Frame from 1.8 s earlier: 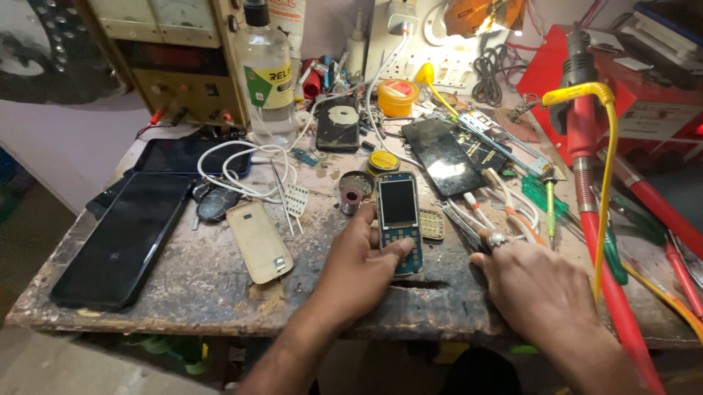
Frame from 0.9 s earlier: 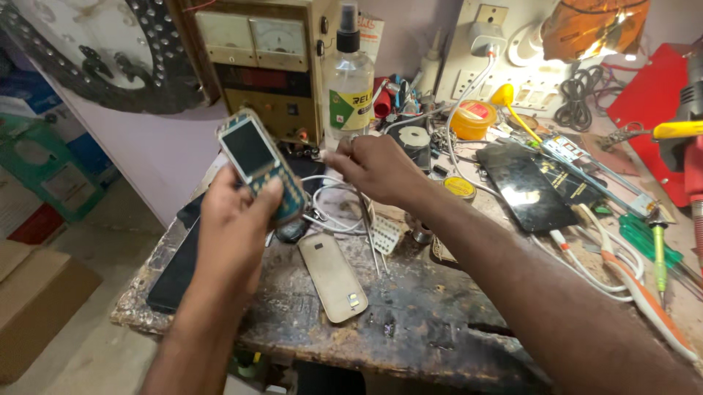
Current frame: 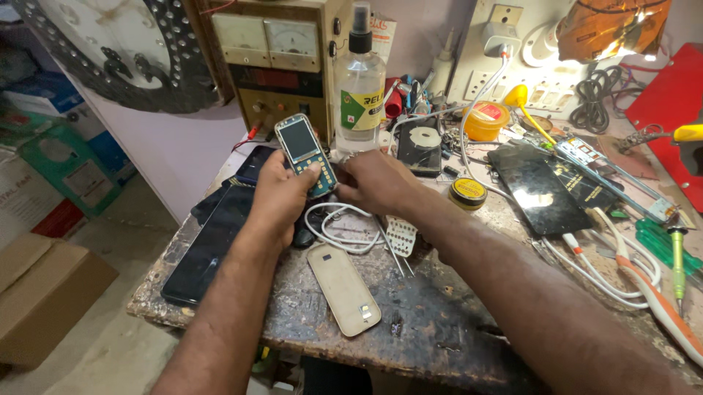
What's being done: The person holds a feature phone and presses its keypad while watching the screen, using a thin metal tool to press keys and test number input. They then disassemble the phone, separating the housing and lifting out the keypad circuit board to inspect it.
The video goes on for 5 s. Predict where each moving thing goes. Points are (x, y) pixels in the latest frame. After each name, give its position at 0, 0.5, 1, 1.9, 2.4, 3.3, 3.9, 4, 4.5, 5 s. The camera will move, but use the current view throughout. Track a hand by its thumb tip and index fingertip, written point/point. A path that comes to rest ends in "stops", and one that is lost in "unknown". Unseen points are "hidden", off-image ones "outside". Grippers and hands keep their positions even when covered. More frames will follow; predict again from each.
opened feature phone with teal circuit board: (306, 156) (292, 151) (293, 152) (343, 170) (350, 174) (344, 173) (353, 180) (357, 181) (363, 182) (366, 175)
white charging cable: (343, 225) (345, 225) (350, 222) (382, 217) (389, 228) (391, 226) (399, 231) stops
left hand: (319, 165)/(312, 148) (306, 158)/(298, 146) (307, 162)/(301, 145) (340, 183)/(357, 150) (349, 187)/(347, 138) (339, 182)/(353, 153) (355, 196)/(351, 145) (359, 198)/(353, 143) (366, 199)/(362, 146) (368, 187)/(374, 169)
right hand: (341, 188)/(348, 181) (345, 191)/(350, 181) (348, 187)/(352, 180) (393, 151)/(391, 134) (389, 152)/(381, 139) (390, 148)/(383, 138) (391, 156)/(390, 145) (395, 159)/(392, 147) (399, 163)/(395, 151) (399, 156)/(402, 131)

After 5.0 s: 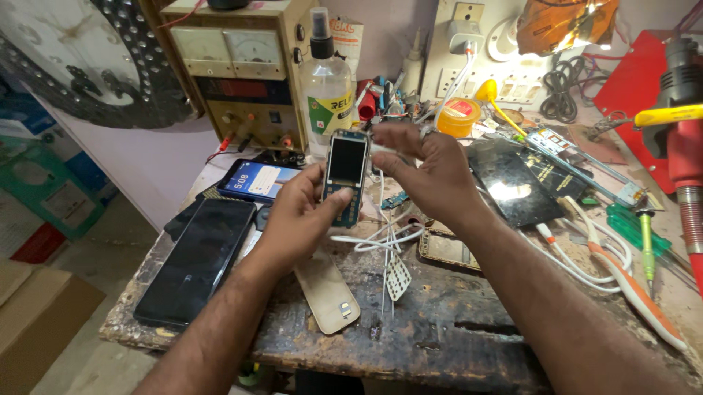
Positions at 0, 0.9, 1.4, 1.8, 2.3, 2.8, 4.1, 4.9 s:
opened feature phone with teal circuit board: (346, 179) (368, 143) (380, 143) (376, 144) (375, 146) (372, 146) (380, 145) (390, 148)
left hand: (349, 191)/(354, 171) (373, 161)/(374, 151) (388, 171)/(382, 152) (380, 171)/(378, 153) (376, 169)/(375, 153) (373, 166)/(370, 157) (382, 165)/(377, 157) (390, 167)/(386, 161)
right hand: (377, 158)/(379, 133) (381, 180)/(375, 157) (385, 172)/(381, 158) (385, 169)/(381, 159) (384, 169)/(377, 160) (388, 165)/(380, 154) unknown

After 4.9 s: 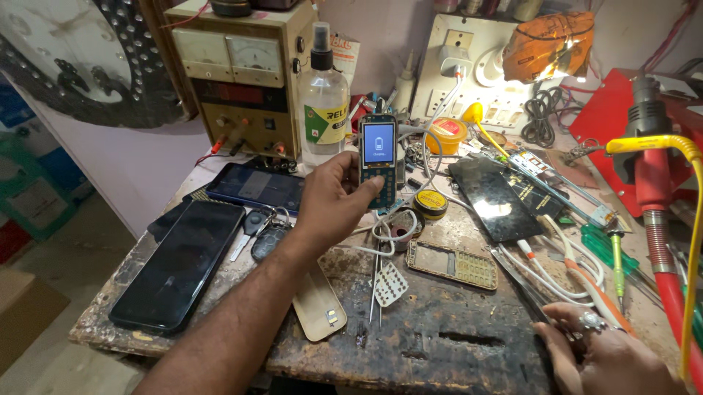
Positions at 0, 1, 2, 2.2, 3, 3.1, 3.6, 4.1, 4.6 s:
dark metal tweezers: (535, 296) (601, 217) (479, 176) (470, 178) stops
left hand: (378, 180)/(374, 174) (383, 180)/(383, 164) (394, 184)/(390, 164) (394, 186)/(390, 162) (399, 190)/(393, 161) stops
right hand: (545, 332)/(554, 311) (573, 252)/(556, 222) (453, 172)/(450, 173) (452, 173)/(449, 172) (451, 176)/(450, 174) stops

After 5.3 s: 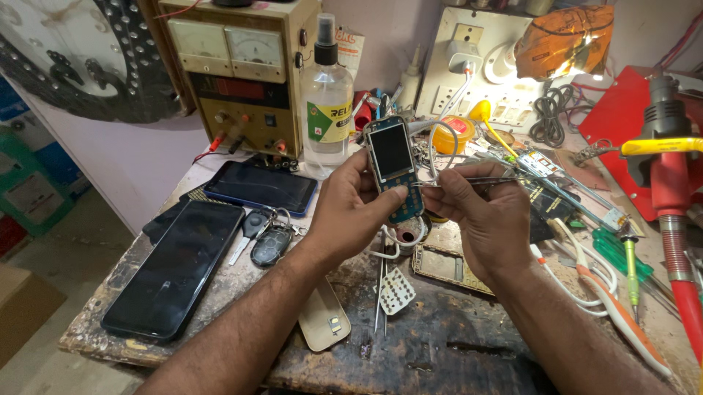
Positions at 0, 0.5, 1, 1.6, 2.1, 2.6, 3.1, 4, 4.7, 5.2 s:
dark metal tweezers: (475, 181) (473, 181) (472, 181) (472, 181) (472, 181) (472, 181) (531, 170) (513, 272) (520, 284) (526, 294)
white keypad dome sheet: (395, 292) (395, 292) (395, 292) (395, 292) (395, 292) (395, 292) (395, 292) (395, 292) (457, 269) (483, 175)
left hand: (402, 192)/(398, 157) (401, 192)/(397, 158) (402, 191)/(398, 160) (400, 191)/(397, 160) (400, 192)/(397, 160) (399, 192)/(396, 160) (389, 192)/(389, 166) (387, 190)/(389, 161) (397, 193)/(397, 166) (397, 191)/(399, 168)
right hand: (451, 177)/(455, 175) (451, 177)/(454, 174) (449, 177)/(454, 174) (449, 177)/(454, 174) (449, 178)/(454, 174) (451, 176)/(453, 176) (550, 140)/(511, 168) (514, 283)/(530, 271) (469, 262)/(470, 251) (464, 193)/(464, 187)

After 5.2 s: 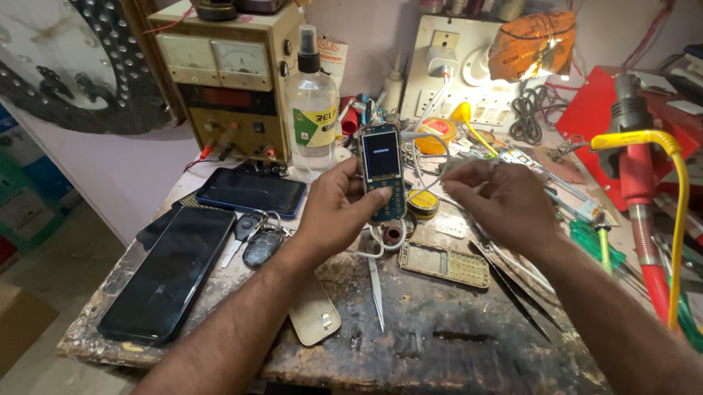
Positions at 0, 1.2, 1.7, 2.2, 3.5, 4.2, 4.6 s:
opened feature phone with teal circuit board: (382, 172) (410, 172) (413, 174) (411, 176) (405, 176) stops
left hand: (385, 193)/(387, 171) (408, 187)/(406, 181) (410, 190)/(411, 180) (409, 191)/(406, 186) (404, 191)/(404, 182) stops
right hand: (451, 192)/(451, 186) (416, 196)/(411, 189) (420, 200)/(414, 191) (419, 202)/(412, 194) (412, 203)/(407, 193) stops

